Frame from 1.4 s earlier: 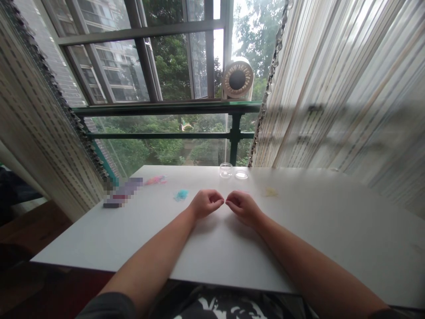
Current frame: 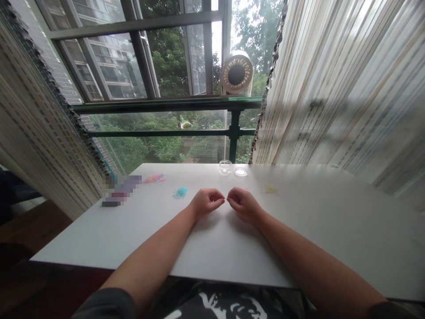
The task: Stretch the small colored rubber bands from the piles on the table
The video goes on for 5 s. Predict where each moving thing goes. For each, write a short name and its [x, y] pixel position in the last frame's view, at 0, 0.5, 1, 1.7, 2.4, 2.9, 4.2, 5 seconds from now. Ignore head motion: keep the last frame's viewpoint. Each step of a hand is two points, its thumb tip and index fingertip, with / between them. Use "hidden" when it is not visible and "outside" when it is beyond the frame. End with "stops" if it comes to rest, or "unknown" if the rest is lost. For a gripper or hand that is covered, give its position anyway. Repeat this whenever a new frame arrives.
small yellow rubber band: [226, 199] [261, 175] [275, 186] hidden hidden hidden hidden hidden
small yellow rubber band: hidden hidden hidden hidden hidden hidden [203, 182] [227, 197]
left hand: [224, 201]/[224, 200] [220, 196]/[219, 196] [219, 195]/[218, 195] [219, 194]/[218, 194] [201, 192]/[202, 192] [160, 186]/[159, 184] [202, 183]/[203, 184] [226, 197]/[225, 198]
right hand: [230, 201]/[230, 202] [264, 179]/[262, 180] [277, 185]/[276, 187] [281, 180]/[275, 181] [236, 219]/[236, 223] [237, 222]/[238, 224] [226, 218]/[226, 221] [231, 201]/[230, 200]

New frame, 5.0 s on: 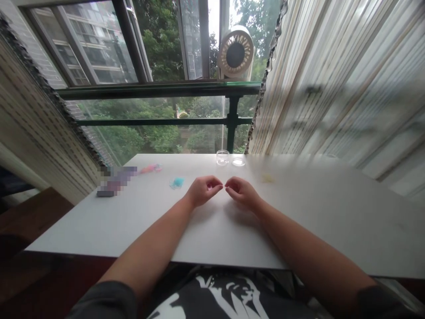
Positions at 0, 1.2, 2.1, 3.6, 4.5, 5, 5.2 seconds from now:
small yellow rubber band: [224, 186] [224, 188] [223, 189] [224, 189] [231, 185] [285, 174] [275, 175]
right hand: [227, 190]/[227, 189] [228, 190]/[228, 192] [229, 190]/[228, 192] [229, 191]/[230, 193] [233, 186]/[234, 188] [288, 173]/[285, 176] [278, 175]/[275, 176]

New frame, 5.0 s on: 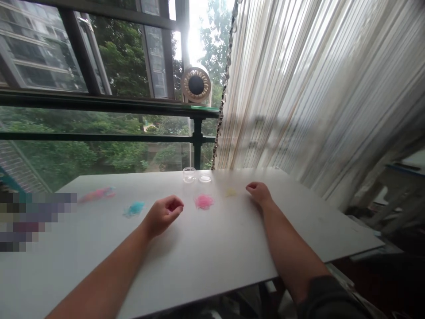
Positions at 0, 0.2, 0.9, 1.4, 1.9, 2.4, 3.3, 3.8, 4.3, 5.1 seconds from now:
small yellow rubber band: [246, 188] [238, 190] [235, 189] [235, 187] [233, 185] hidden hidden hidden hidden hidden
left hand: [182, 209]/[182, 210] [182, 209]/[183, 209] [183, 209]/[183, 209] [182, 209]/[183, 209] [183, 209]/[182, 209] [182, 209]/[182, 209] [80, 215]/[84, 206] [107, 209]/[111, 202] [108, 204]/[109, 200] [137, 192]/[137, 190]
right hand: [248, 187]/[246, 190] [240, 190]/[238, 191] [238, 189]/[234, 189] [242, 189]/[234, 187] [241, 187]/[234, 179] [241, 185]/[237, 179] [204, 217]/[215, 218] [203, 218]/[215, 218] [202, 218]/[214, 219] [199, 220]/[208, 221]

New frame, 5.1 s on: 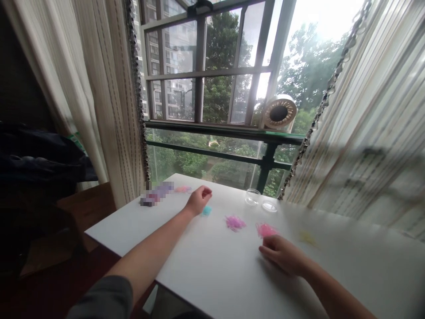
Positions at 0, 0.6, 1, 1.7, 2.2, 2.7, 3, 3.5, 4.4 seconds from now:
small pink rubber band: [211, 194] [250, 220] [251, 226] [254, 229] stops
left hand: [212, 195]/[211, 194] [249, 220]/[247, 214] [250, 225]/[248, 218] [253, 230]/[252, 224] [254, 230]/[252, 227] [255, 230]/[253, 228] [254, 228]/[252, 225] [256, 233]/[256, 230] [255, 231]/[254, 228]
right hand: [262, 248]/[272, 255] [255, 234]/[257, 223] [254, 236]/[254, 230] [255, 233]/[258, 236] [256, 234]/[259, 238] [256, 235]/[258, 238] [258, 235]/[259, 237] [258, 235]/[258, 236] [258, 235]/[256, 234]

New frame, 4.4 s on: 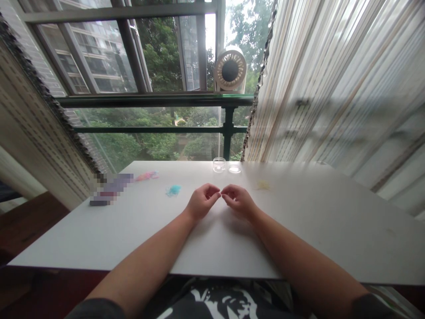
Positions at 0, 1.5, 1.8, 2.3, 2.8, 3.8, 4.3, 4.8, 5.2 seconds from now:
small pink rubber band: [220, 193] [237, 187] [236, 187] [236, 186] hidden hidden hidden hidden hidden
left hand: [220, 195]/[219, 192] [212, 189]/[213, 189] [212, 189]/[213, 190] [213, 189]/[213, 190] [213, 190]/[214, 190] [157, 180]/[158, 178] [154, 178]/[155, 179] [159, 178]/[158, 181] [155, 175]/[156, 182]
right hand: [224, 197]/[222, 196] [240, 189]/[236, 189] [240, 188]/[236, 188] [241, 185]/[238, 184] [250, 179]/[245, 178] [220, 207]/[220, 211] stops

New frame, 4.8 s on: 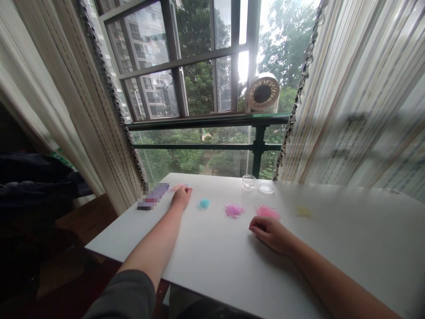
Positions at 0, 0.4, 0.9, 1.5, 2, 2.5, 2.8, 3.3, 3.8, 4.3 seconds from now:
small pale orange rubber band: hidden hidden [194, 193] [219, 195] [251, 212] [253, 216] stops
left hand: [191, 190]/[190, 193] [188, 187]/[188, 193] [193, 191]/[194, 194] [219, 194]/[219, 195] [251, 212]/[251, 210] [251, 217]/[250, 215] stops
right hand: [252, 229]/[253, 234] [252, 229]/[253, 234] [252, 229]/[253, 234] [253, 229]/[252, 232] [254, 222]/[253, 222] [255, 217]/[255, 222] [255, 218]/[255, 221] [256, 218]/[257, 222] [256, 218]/[257, 221] [258, 215]/[260, 220]

